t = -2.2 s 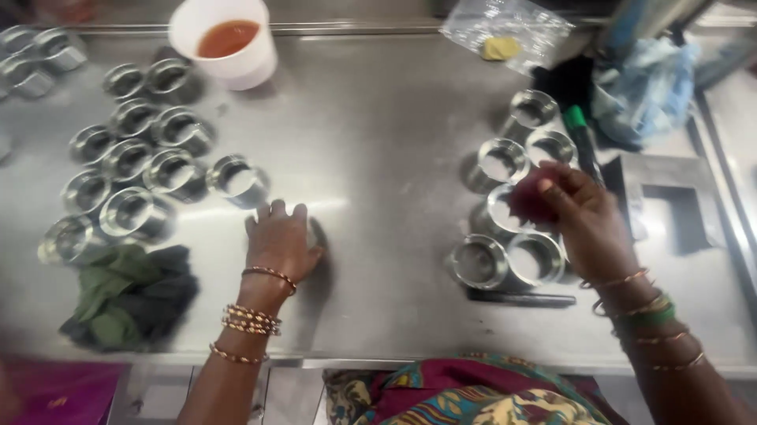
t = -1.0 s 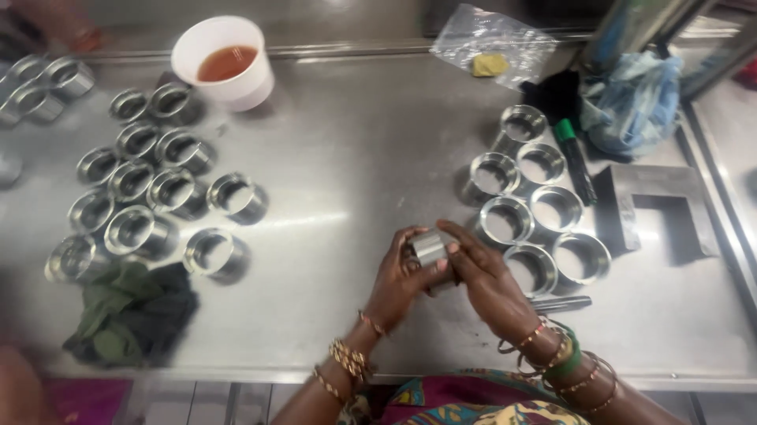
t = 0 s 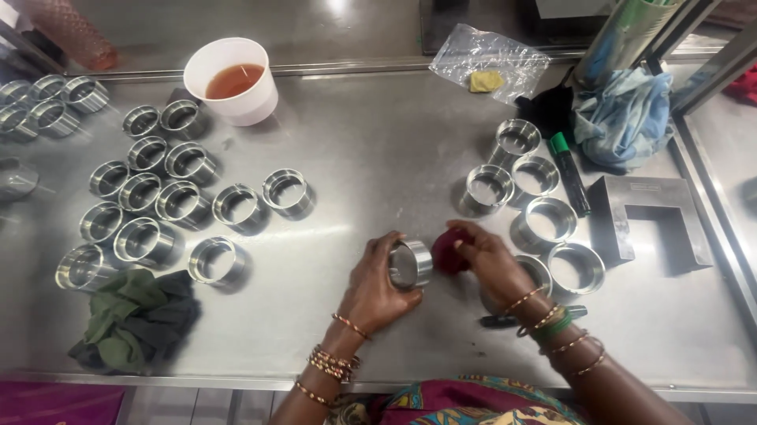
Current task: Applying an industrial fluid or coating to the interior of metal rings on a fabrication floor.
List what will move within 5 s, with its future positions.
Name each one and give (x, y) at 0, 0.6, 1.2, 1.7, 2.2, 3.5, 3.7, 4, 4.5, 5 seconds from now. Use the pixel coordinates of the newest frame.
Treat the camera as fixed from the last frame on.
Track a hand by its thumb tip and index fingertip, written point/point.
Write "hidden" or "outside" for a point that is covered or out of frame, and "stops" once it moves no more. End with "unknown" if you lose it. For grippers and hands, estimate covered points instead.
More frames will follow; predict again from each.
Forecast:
small maroon pad: (450, 251) (401, 276) (422, 243) (405, 271) (411, 287) (448, 225) (462, 230) (396, 276) (445, 219) (491, 165)
steel ring: (409, 263) (412, 266) (247, 231) stops
steel ring: (487, 189) (487, 189) (402, 239) (410, 264) (425, 274) (279, 183) stops
steel ring: (533, 177) (533, 177) (533, 177) (533, 177) (533, 177) (393, 246) (401, 263) (410, 273) (415, 264) (323, 243)
left hand: (416, 295)/(392, 239) (439, 283)/(408, 240) (409, 282)/(375, 216) (412, 296)/(406, 243) (419, 247)/(418, 259) (404, 271)/(374, 206) (412, 291)/(395, 233) (412, 296)/(410, 250) (430, 285)/(417, 251) (345, 248)/(313, 224)
right hand: (461, 241)/(450, 223) (432, 248)/(418, 231) (430, 222)/(417, 202) (421, 235)/(399, 233) (434, 238)/(416, 233) (444, 202)/(433, 197) (467, 215)/(458, 209) (416, 244)/(400, 241) (419, 246)/(413, 230) (507, 156)/(497, 134)

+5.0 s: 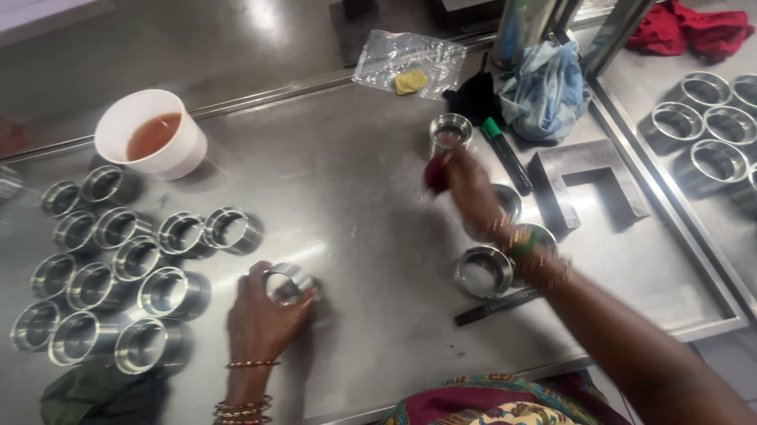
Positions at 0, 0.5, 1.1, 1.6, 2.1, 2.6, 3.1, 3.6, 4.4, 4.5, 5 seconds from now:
small maroon pad: (438, 174) (377, 262) (372, 320) (383, 313) (479, 270) (409, 274) (391, 315) (392, 320) (405, 303) (413, 277) (397, 330)
steel ring: (289, 286) (201, 299) stops
steel ring: (451, 133) (382, 229) (377, 307) (395, 297) (332, 244) (273, 219) stops
steel ring: (484, 272) (484, 272) (484, 272) (484, 272) (482, 277) (387, 299) (398, 299) (402, 310) (241, 323) stops
steel ring: (503, 204) (503, 204) (503, 204) (503, 204) (503, 204) (503, 204) (503, 204) (503, 204) (396, 301) (395, 308) (411, 315)
left hand: (311, 286)/(275, 267) (368, 308)/(313, 259) (400, 322)/(371, 297) (377, 285)/(387, 300) (355, 262)/(323, 224) (398, 330)/(375, 269) (385, 287)/(372, 311) (377, 287)/(367, 280) (413, 333)/(374, 263) (406, 335)/(372, 275) (383, 297)/(371, 310)
right hand: (450, 162)/(437, 143) (374, 241)/(357, 217) (381, 276)/(362, 278) (389, 265)/(373, 262) (484, 248)/(467, 233) (407, 259)/(391, 251) (395, 272)/(376, 273) (401, 278)/(382, 274) (406, 279)/(390, 266) (409, 272)/(391, 259) (405, 286)/(389, 285)

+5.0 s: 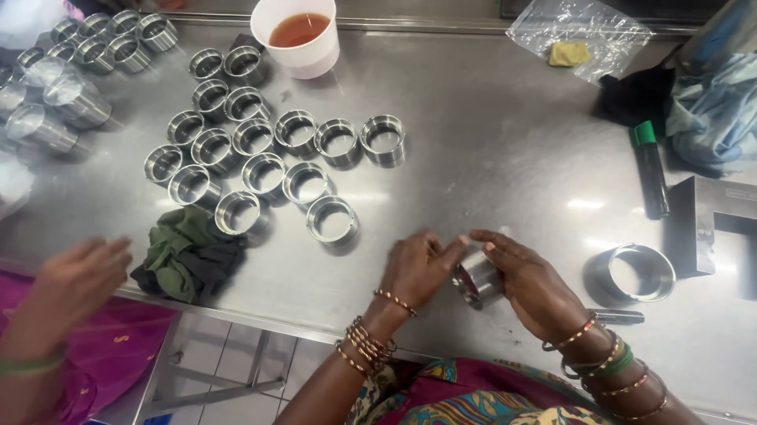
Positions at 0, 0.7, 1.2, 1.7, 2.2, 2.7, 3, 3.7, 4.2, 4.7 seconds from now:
small maroon pad: (466, 284) (506, 254) (589, 260) (518, 259) (492, 293) (604, 256) (589, 246) (529, 170) (480, 97) (480, 97)
steel ring: (383, 138) (383, 138) (383, 138) (383, 138) (383, 138) (383, 138) (383, 138) (308, 109) (320, 105) (320, 105)
steel ring: (479, 277) (467, 249) (344, 180) stops
steel ring: (635, 274) (635, 274) (628, 265) (469, 265) (507, 283) (446, 199) (414, 166) (356, 128) (358, 119) (358, 119)
light blue cloth: (716, 119) (716, 119) (716, 119) (716, 119) (716, 119) (716, 119) (716, 119) (716, 119) (703, 77) (515, 197)
black cloth: (635, 97) (635, 97) (635, 97) (635, 97) (635, 97) (635, 97) (635, 97) (635, 97) (635, 97) (522, 131)
left hand: (463, 248)/(442, 257) (491, 269)/(466, 222) (506, 266)/(496, 205) (476, 300)/(463, 237) (515, 307)/(497, 248) (458, 223)/(438, 167) (429, 187)/(411, 132) (379, 150)/(349, 102) (335, 193)/(307, 158) (519, 203)/(464, 109)
right hand: (492, 246)/(471, 240) (510, 247)/(503, 231) (606, 243)/(595, 224) (532, 246)/(512, 234) (519, 239)/(494, 236) (632, 247)/(616, 222) (613, 233)/(599, 211) (536, 154)/(536, 139) (652, 112)/(687, 69) (549, 208)/(552, 179)

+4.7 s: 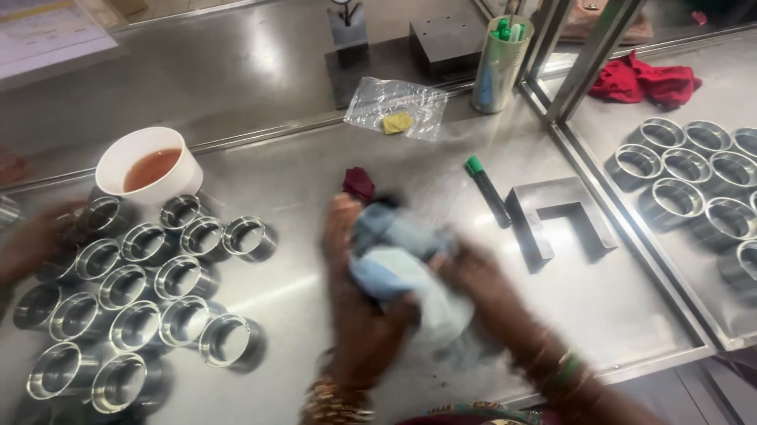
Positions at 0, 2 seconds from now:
light blue cloth: (408, 272) (379, 331)
black cloth: (396, 210) (586, 101)
left hand: (411, 278)/(337, 213) (368, 280)/(371, 244)
right hand: (446, 262)/(440, 235) (568, 96)/(588, 61)

